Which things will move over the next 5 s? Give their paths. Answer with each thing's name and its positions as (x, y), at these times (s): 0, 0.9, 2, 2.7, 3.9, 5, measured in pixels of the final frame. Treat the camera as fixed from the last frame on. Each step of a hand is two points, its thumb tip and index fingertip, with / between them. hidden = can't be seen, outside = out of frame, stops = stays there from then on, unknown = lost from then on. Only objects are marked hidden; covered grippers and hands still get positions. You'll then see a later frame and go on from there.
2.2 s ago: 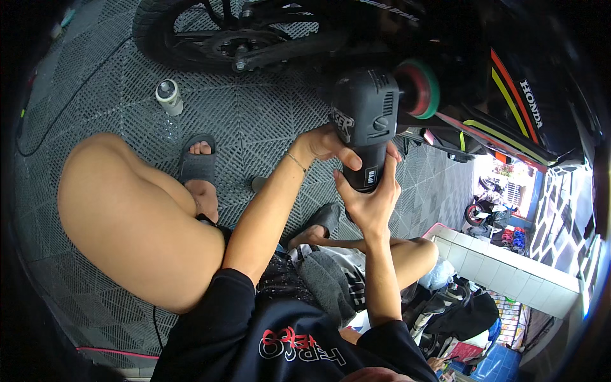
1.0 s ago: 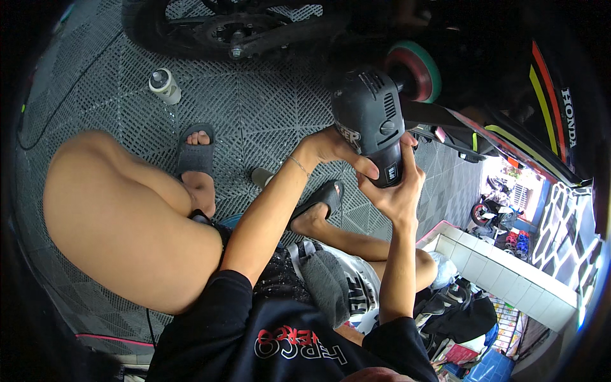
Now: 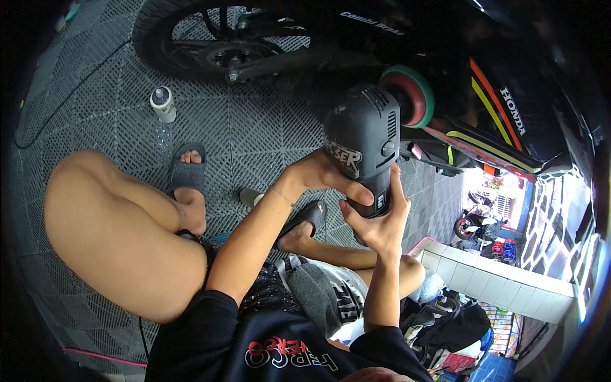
black polisher with green and red pad: (365, 139) (384, 145) (378, 112) (374, 125) (419, 170) (445, 184)
left hand: (365, 202)/(376, 173) (388, 225)/(417, 162) (384, 203)/(427, 147) (382, 222)/(438, 164) (413, 253)/(435, 182) (483, 291)/(463, 192)
right hand: (347, 203)/(383, 165) (382, 205)/(411, 158) (381, 196)/(422, 143) (384, 207)/(422, 157) (382, 235)/(391, 174) (382, 293)/(422, 227)

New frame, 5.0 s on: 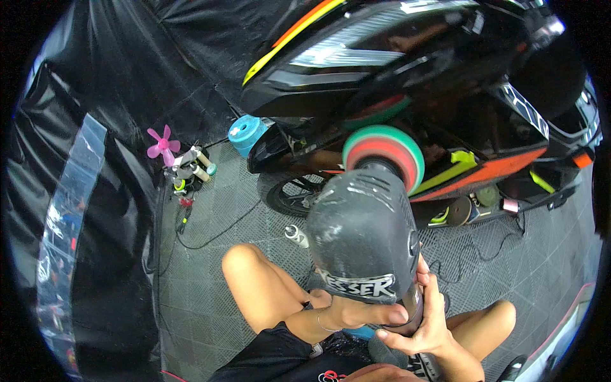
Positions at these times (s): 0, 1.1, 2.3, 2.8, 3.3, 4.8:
black polisher with green and red pad: (367, 239) (279, 253) (269, 216) (280, 222) (276, 220) (246, 183)
left hand: (398, 318)/(414, 238) (308, 313)/(310, 241) (199, 239)/(314, 236) (203, 254)/(326, 242) (205, 251)/(320, 242) (208, 189)/(276, 191)
right hand: (376, 334)/(410, 279) (300, 303)/(311, 241) (262, 363)/(312, 265) (266, 377)/(319, 273) (264, 365)/(329, 263) (231, 299)/(276, 213)

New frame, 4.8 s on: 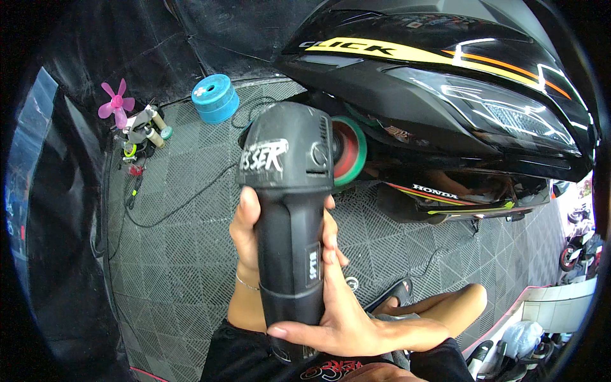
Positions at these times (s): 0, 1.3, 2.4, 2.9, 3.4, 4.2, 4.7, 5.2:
black polisher with green and red pad: (290, 186) (552, 298) hidden hidden hidden hidden hidden hidden
left hand: (226, 189)/(328, 199) (527, 360)/(546, 299) unknown
right hand: (274, 330)/(335, 230) (463, 334)/(518, 317) unknown

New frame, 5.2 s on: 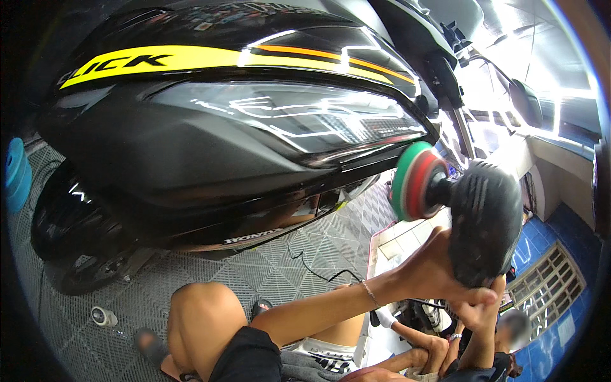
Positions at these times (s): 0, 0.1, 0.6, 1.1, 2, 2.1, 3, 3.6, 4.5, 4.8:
black polisher with green and red pad: (480, 220) (487, 214) (422, 260) (439, 271) (218, 259) (228, 253) (257, 222) (333, 180) (245, 211) (289, 186)
left hand: (484, 302)/(486, 256) (490, 293)/(487, 253) (459, 329)/(463, 266) (420, 314)/(415, 285) (319, 312)/(309, 254) (330, 306)/(322, 251) (357, 274)/(342, 236) (394, 239)/(392, 214) (331, 286)/(319, 228) (365, 254)/(352, 218)
right hand: (450, 305)/(476, 260) (450, 300)/(473, 258) (433, 321)/(470, 265) (347, 320)/(365, 283) (253, 349)/(213, 283) (271, 349)/(226, 289) (309, 327)/(260, 250) (346, 294)/(337, 244) (319, 320)/(267, 243) (327, 302)/(300, 223)

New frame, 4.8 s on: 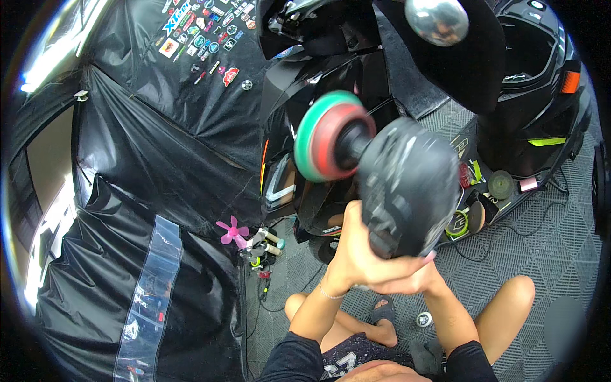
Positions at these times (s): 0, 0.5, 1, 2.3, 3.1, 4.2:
black polisher with green and red pad: (401, 184) (434, 171) (363, 259) (412, 294) (369, 288) (369, 288)
gray microfiber towel: (427, 355) (427, 355) (427, 355) (453, 334) (424, 294) (394, 269)
left hand: (417, 262)/(407, 216) (430, 253)/(419, 206) (356, 316)/(369, 263) (414, 299)/(419, 285) (421, 290)/(428, 266) (366, 251)/(385, 245)
right hand: (374, 292)/(379, 221) (375, 284)/(375, 247) (362, 316)/(360, 266) (467, 339)/(479, 323) (422, 323)/(429, 310) (412, 303)/(414, 286)

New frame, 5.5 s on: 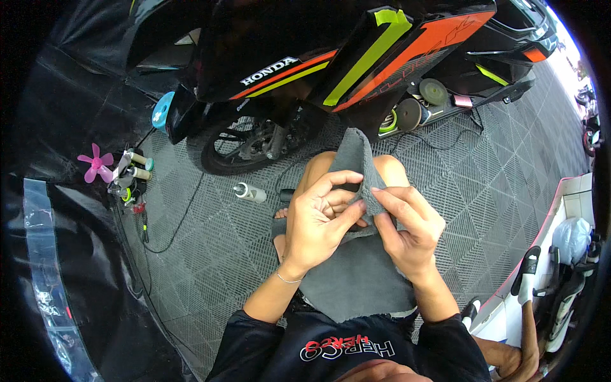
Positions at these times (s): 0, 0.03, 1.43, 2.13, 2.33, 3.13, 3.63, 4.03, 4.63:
gray microfiber towel: (355, 253) (357, 253) (397, 247) (391, 206) (388, 199) (456, 29) (498, 18) (486, 101) (498, 78)
left hand: (363, 207)/(356, 172) (364, 205)/(358, 170) (357, 326)/(372, 324) (369, 270)/(381, 234) (360, 262)/(381, 242) (394, 188)/(393, 172) (395, 188)/(395, 178) (353, 163)/(362, 151) (332, 165)/(337, 143)
right hand: (384, 211)/(381, 192) (383, 211)/(381, 192) (464, 309)/(448, 312) (382, 274)/(390, 215) (375, 270)/(376, 217) (428, 75)/(440, 38) (429, 59)/(441, 26) (379, 114)/(404, 93) (404, 87)/(425, 61)

